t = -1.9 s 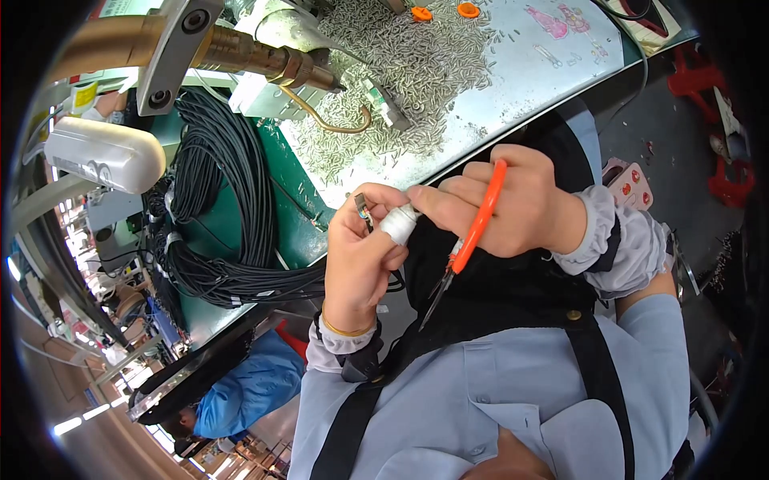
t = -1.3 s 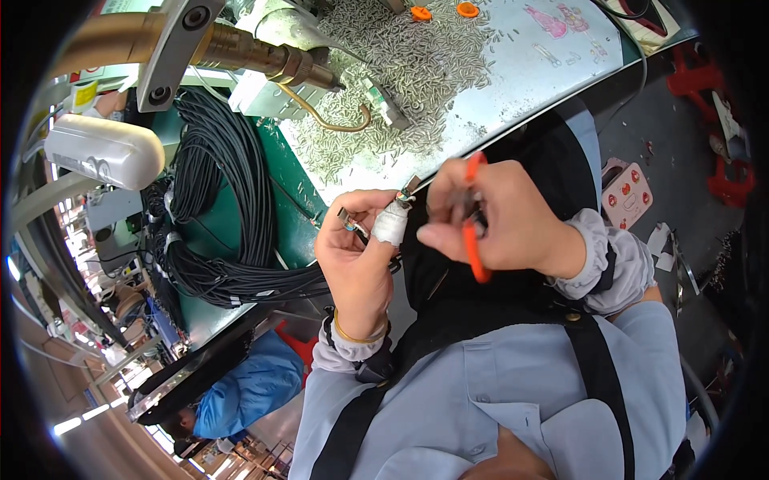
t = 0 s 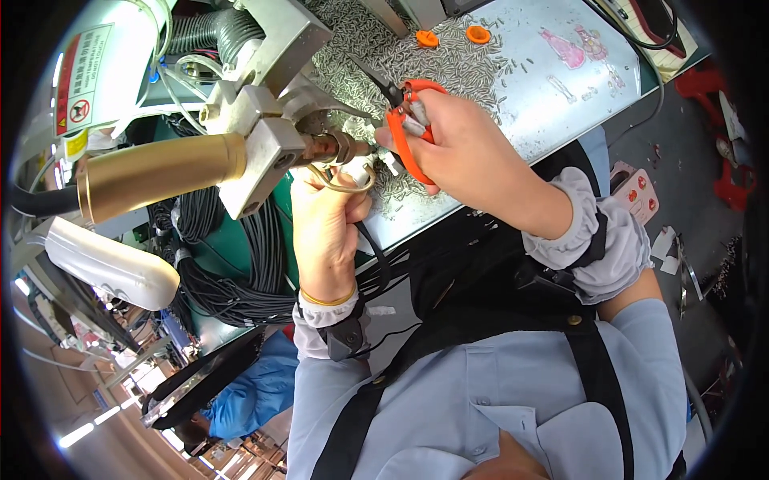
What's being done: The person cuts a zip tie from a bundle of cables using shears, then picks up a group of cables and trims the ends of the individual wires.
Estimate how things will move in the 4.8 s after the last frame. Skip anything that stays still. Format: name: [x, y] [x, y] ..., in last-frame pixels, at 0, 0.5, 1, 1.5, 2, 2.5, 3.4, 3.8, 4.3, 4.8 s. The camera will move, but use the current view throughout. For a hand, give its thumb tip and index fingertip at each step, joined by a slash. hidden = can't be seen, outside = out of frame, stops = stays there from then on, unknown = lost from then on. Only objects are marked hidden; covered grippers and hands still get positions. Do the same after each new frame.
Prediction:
orange-handled shears: [402, 110] [453, 158] [454, 191] [452, 228] [471, 287] [496, 254] [457, 266] [451, 241] [403, 105] [403, 111]
black cable with metal plug: [371, 244] [397, 217] hidden hidden hidden hidden hidden hidden hidden hidden
black cable with metal plug: hidden [337, 208] [410, 244] [398, 240] [418, 251] [415, 245] [411, 227] [406, 202] [367, 240] [363, 240]
left hand: [357, 161]/[355, 154] [373, 204]/[372, 189] [397, 241]/[399, 236] [400, 237]/[391, 224] [410, 258]/[409, 242] [405, 264]/[389, 244] [398, 246]/[389, 225] [393, 217]/[388, 197] [355, 156]/[358, 145] [350, 161]/[354, 157]
right hand: [387, 134]/[406, 133] [419, 162]/[432, 156] [414, 218]/[435, 248] [416, 241]/[421, 228] [451, 245]/[439, 241] [432, 263]/[436, 241] [425, 292]/[480, 303] [427, 266]/[475, 278] [376, 133]/[408, 139] [379, 135]/[405, 137]

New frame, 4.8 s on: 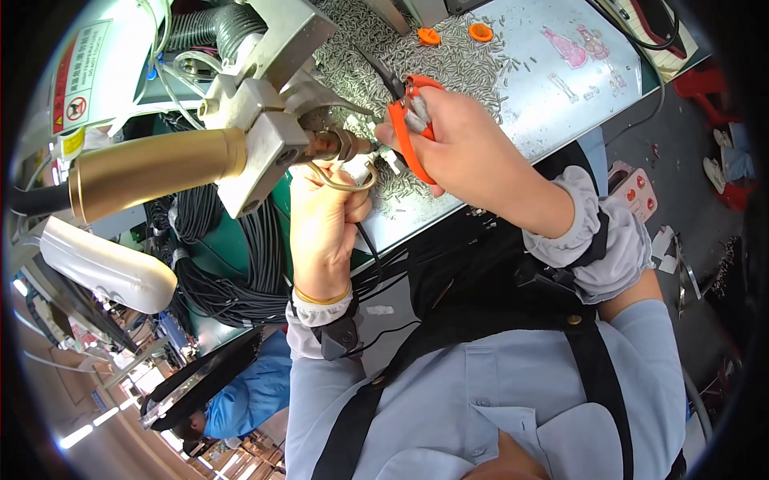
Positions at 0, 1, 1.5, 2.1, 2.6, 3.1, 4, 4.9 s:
orange-handled shears: [406, 108] [537, 187] [513, 220] [377, 276] [270, 244] [276, 231] [301, 340] [338, 367]
bundle of black cables: [264, 246] [264, 246] [243, 258] [212, 325] [167, 388] [232, 297] [238, 444] outside
left hand: [352, 158]/[356, 154] [296, 233]/[242, 226] [279, 233]/[259, 222] [218, 232]/[233, 216] [118, 362]/[116, 356] [149, 371]/[143, 365] [169, 359]/[163, 347] [201, 392]/[185, 361]
right hand: [382, 132]/[408, 134] [485, 179]/[494, 201] [471, 214]/[482, 229] [364, 287]/[353, 279] [278, 247]/[261, 238] [282, 233]/[265, 229] [296, 348]/[277, 340] [279, 367]/[273, 350]

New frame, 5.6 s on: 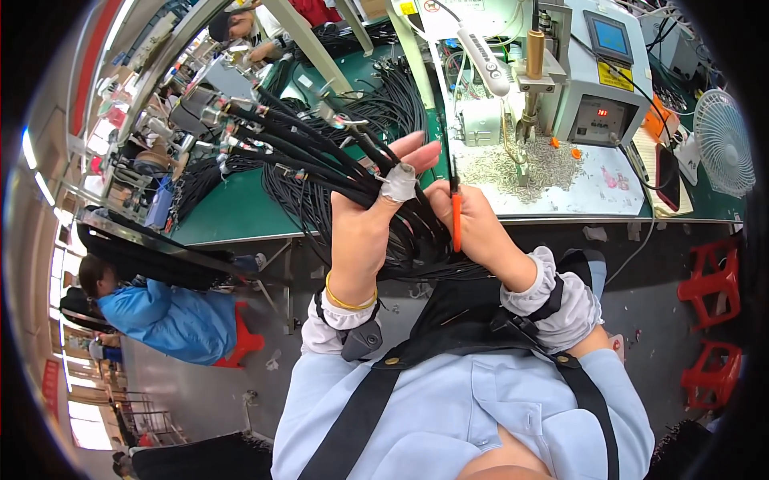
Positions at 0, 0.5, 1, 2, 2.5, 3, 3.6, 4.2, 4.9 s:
orange-handled shears: [455, 202] [454, 233] [607, 255] [529, 281] [548, 223] [545, 212] [540, 210] [529, 247] [523, 259]
bundle of black cables: [390, 216] [405, 206] [395, 222] [414, 255] [411, 239] [420, 222] [428, 216] [425, 220] [428, 227]
left hand: [417, 172]/[417, 139] [441, 185]/[437, 148] [475, 207]/[484, 189] [533, 251]/[540, 232] [508, 226]/[517, 223] [505, 223]/[505, 203] [501, 223]/[508, 218] [495, 217]/[500, 211] [499, 229]/[502, 219]
right hand: [425, 193]/[424, 209] [426, 229]/[439, 238] [572, 251]/[560, 195] [519, 291]/[497, 234] [526, 220]/[524, 209] [522, 207]/[530, 228] [518, 213]/[527, 241] [517, 224]/[512, 204] [518, 234]/[521, 218]

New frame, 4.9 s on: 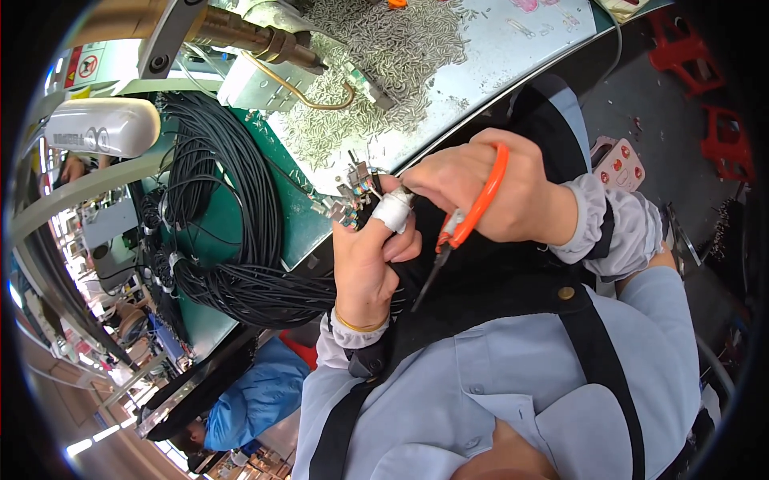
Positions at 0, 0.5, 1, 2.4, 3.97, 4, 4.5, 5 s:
orange-handled shears: [454, 234] [459, 173] [428, 192] [384, 65] [468, 218] [465, 219] [465, 184] [454, 139]
bundle of black cables: [306, 298] [301, 293] [295, 288] [366, 210] [297, 294] [296, 293] [294, 291] [377, 236]
left hand: [397, 204]/[392, 183] [389, 204]/[368, 181] [379, 192]/[362, 171] [337, 113]/[337, 102] [389, 190]/[380, 172] [392, 191]/[380, 173] [391, 198]/[370, 178] [349, 135]/[348, 118]
right hand: [428, 190]/[413, 178] [408, 185]/[418, 180] [413, 213]/[457, 201] [364, 81]/[379, 88] [436, 172]/[415, 161] [439, 174]/[417, 164] [426, 181]/[437, 164] [423, 160]/[443, 171]

